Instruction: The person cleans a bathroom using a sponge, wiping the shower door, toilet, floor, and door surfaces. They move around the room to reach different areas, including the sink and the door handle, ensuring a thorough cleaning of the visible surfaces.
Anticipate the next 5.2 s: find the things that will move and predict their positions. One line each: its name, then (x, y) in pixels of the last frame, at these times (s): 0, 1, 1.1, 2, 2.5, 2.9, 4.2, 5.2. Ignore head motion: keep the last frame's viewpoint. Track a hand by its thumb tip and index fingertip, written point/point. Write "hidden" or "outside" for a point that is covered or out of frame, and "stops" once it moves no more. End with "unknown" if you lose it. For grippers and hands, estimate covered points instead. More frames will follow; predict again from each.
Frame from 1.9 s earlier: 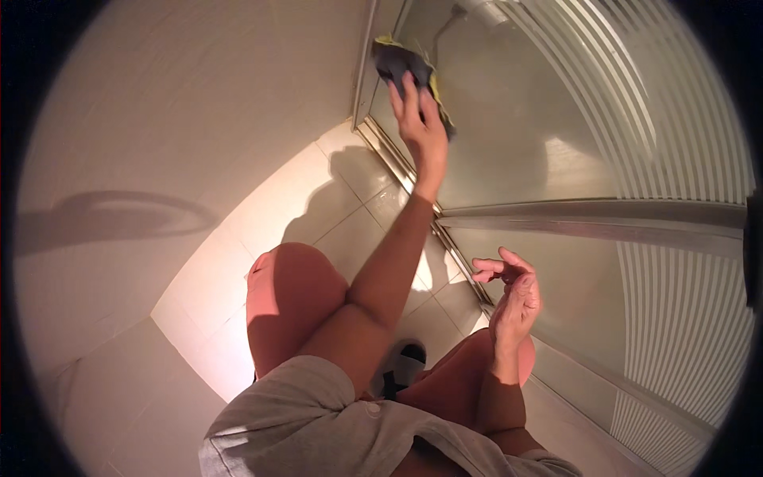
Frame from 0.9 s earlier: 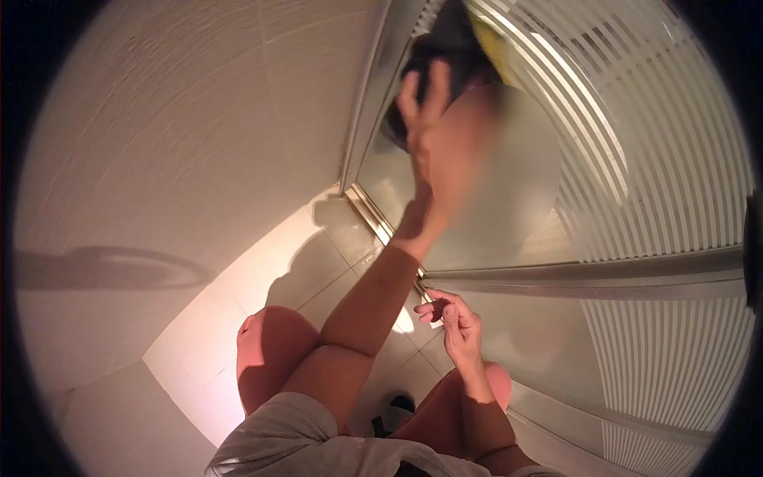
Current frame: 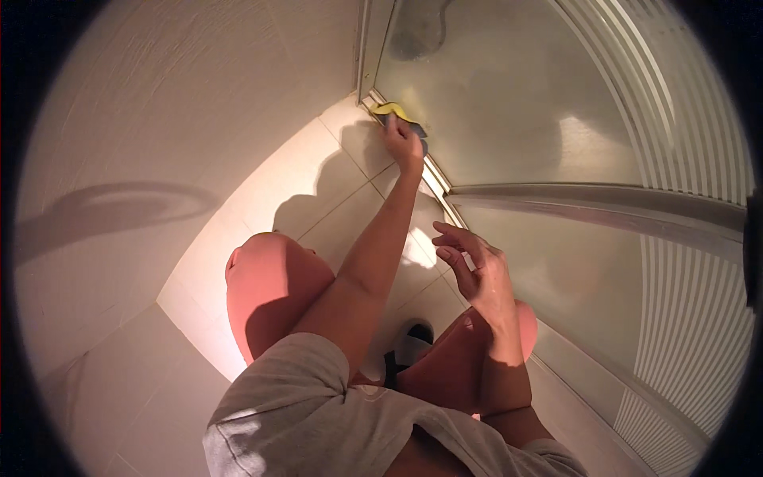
gray and yellow cleaning cloth: (402, 119) (356, 114) (356, 110) (434, 219) (542, 216) hidden hidden hidden
left hand: (395, 119)/(387, 113) (374, 121)/(367, 112) (374, 118)/(369, 110) (428, 198)/(433, 194) (540, 184)/(542, 188) unknown
right hand: (442, 250)/(441, 226) (416, 279)/(418, 244) (421, 282)/(425, 245) (377, 308)/(381, 268) (547, 400)/(516, 363) unknown

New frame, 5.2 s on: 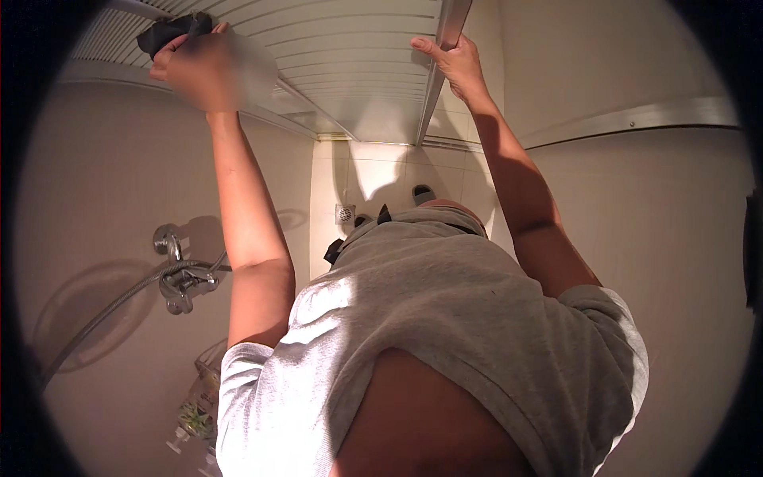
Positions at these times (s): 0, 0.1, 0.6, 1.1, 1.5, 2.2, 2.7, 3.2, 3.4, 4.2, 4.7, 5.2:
gray and yellow cleaning cloth: (174, 32) (166, 38) (218, 38) (273, 45) (270, 44) (366, 109) (421, 54) (231, 35) (284, 76) (267, 105) (336, 138) (321, 121)
striped glass sliding shower door panel: (352, 60) (343, 60) (306, 72) (295, 65) (277, 59) (284, 28) stops
left hand: (227, 27)/(182, 43) (218, 32)/(174, 48) (214, 58)/(178, 77) (316, 19)/(291, 44) (307, 18)/(284, 41) (359, 85)/(372, 99) (428, 63)/(410, 56) (388, 38)/(403, 84) (314, 35)/(341, 80) (361, 101)/(374, 114) (339, 72)/(347, 96) (346, 81)/(351, 102)
right hand: (408, 43)/(424, 42) (392, 44)/(409, 44) (328, 59)/(359, 48) (381, 37)/(392, 44) (402, 41)/(391, 37) (336, 31)/(297, 33) (425, 50)/(412, 68) (234, 28)/(198, 40) (284, 77)/(257, 76) (291, 100)/(266, 100) (327, 135)/(328, 141) (333, 120)/(323, 123)

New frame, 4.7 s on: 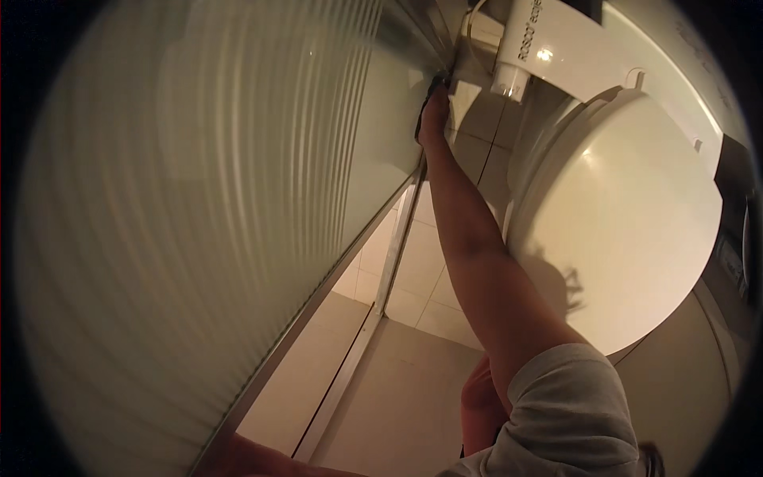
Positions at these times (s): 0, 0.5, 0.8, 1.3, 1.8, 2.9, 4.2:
gray and yellow cleaning cloth: (432, 101) (372, 139) (431, 85) (431, 64) outside hidden (177, 435)
left hand: outside/(161, 466) (201, 472)/(180, 438) (193, 473)/(171, 433) (198, 447)/(174, 414) (197, 457)/(187, 422) (221, 405)/(204, 389) (225, 386)/(180, 345)
right hand: (438, 87)/(432, 85) (354, 182)/(367, 142) (430, 83)/(432, 69) (440, 45)/(442, 37) outside unknown

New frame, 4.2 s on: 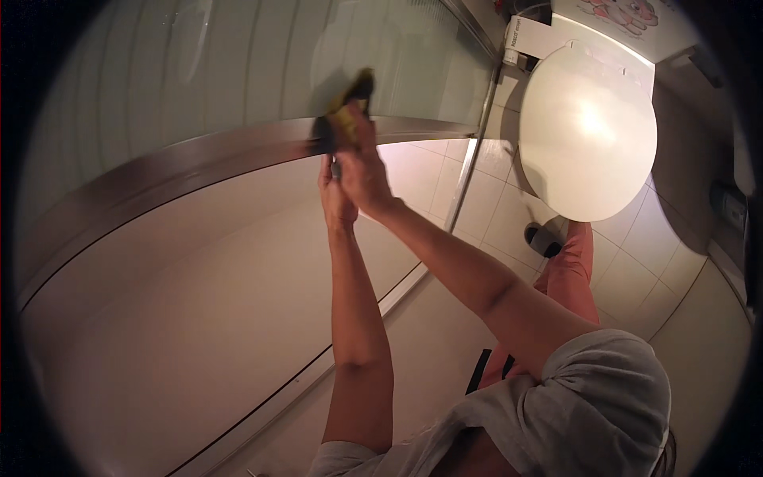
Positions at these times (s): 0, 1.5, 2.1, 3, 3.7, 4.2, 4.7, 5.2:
gray and yellow cleaning cloth: (345, 117) (453, 144) (546, 96) (520, 13) (595, 6) hidden hidden (650, 51)
left hand: (349, 163)/(330, 139) (379, 121)/(344, 138) (463, 159)/(422, 176) (545, 166)/(512, 146) (549, 157)/(517, 130) (581, 145)/(550, 114) (566, 160)/(538, 131) (558, 168)/(531, 146)
right hand: (337, 148)/(326, 119) (457, 131)/(454, 126) (557, 120)/(545, 104) (533, 24)/(520, 17) (626, 26)/(598, 1) unknown

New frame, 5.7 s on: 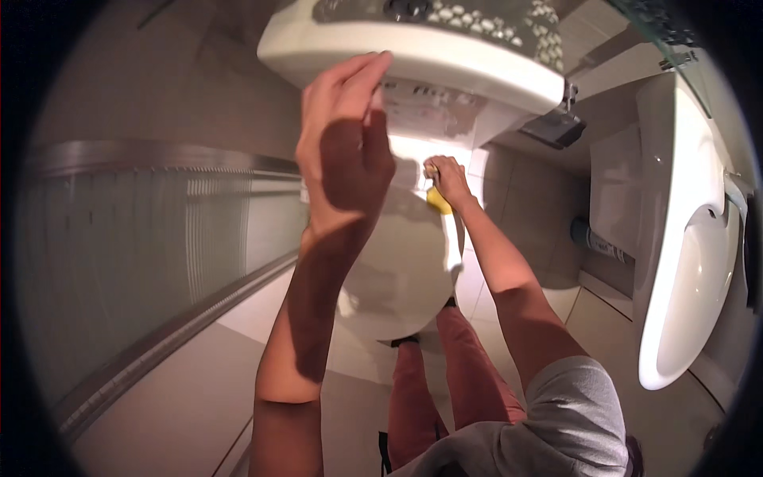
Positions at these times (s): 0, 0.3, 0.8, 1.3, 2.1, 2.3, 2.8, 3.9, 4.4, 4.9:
gray and yellow cleaning cloth: (439, 193) (447, 196) (482, 216) (458, 172) (449, 168) (430, 161) (413, 155) (451, 176) (465, 191) (466, 184)
left hand: (369, 102)/(384, 70) (435, 35)/(449, 19) (408, 15)/outside (412, 2)/outside (424, 0)/(427, 4) (428, 17)/(427, 11) (392, 245)/(398, 202) (396, 260)/(398, 202) stops
right hand: (435, 172)/(428, 166) (448, 176)/(443, 173) (483, 179)/(487, 180) (449, 174)/(443, 168) (445, 169)/(445, 164) (430, 163)/(427, 159) (412, 159)/(413, 153) (445, 167)/(446, 158) (460, 180)/(465, 176) (461, 174)/(464, 170)

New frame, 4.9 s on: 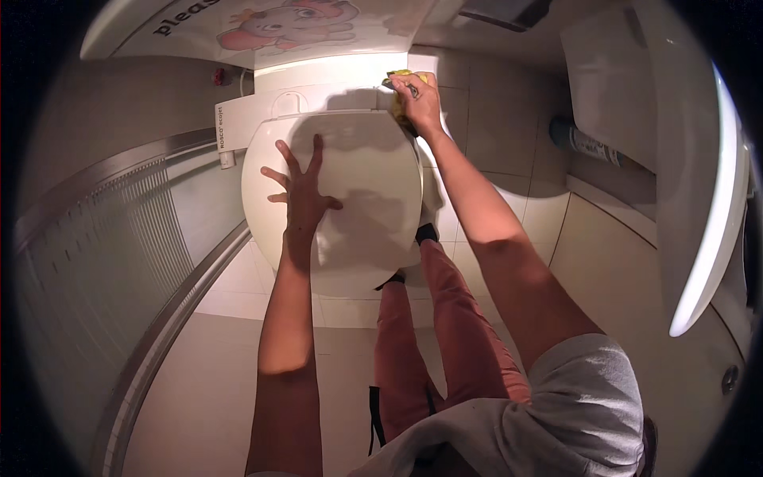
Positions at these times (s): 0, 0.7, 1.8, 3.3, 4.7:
gray and yellow cleaning cloth: (405, 95) (410, 119) (427, 69) (413, 117) (229, 136)
left hand: (338, 210)/(320, 140) (339, 211)/(321, 142) (339, 212)/(319, 142) (340, 209)/(322, 139) (328, 304)/(309, 304)
right hand: (395, 85)/(399, 80) (400, 100)/(409, 107) (448, 46)/(452, 49) (409, 97)/(408, 97) (232, 136)/(227, 140)

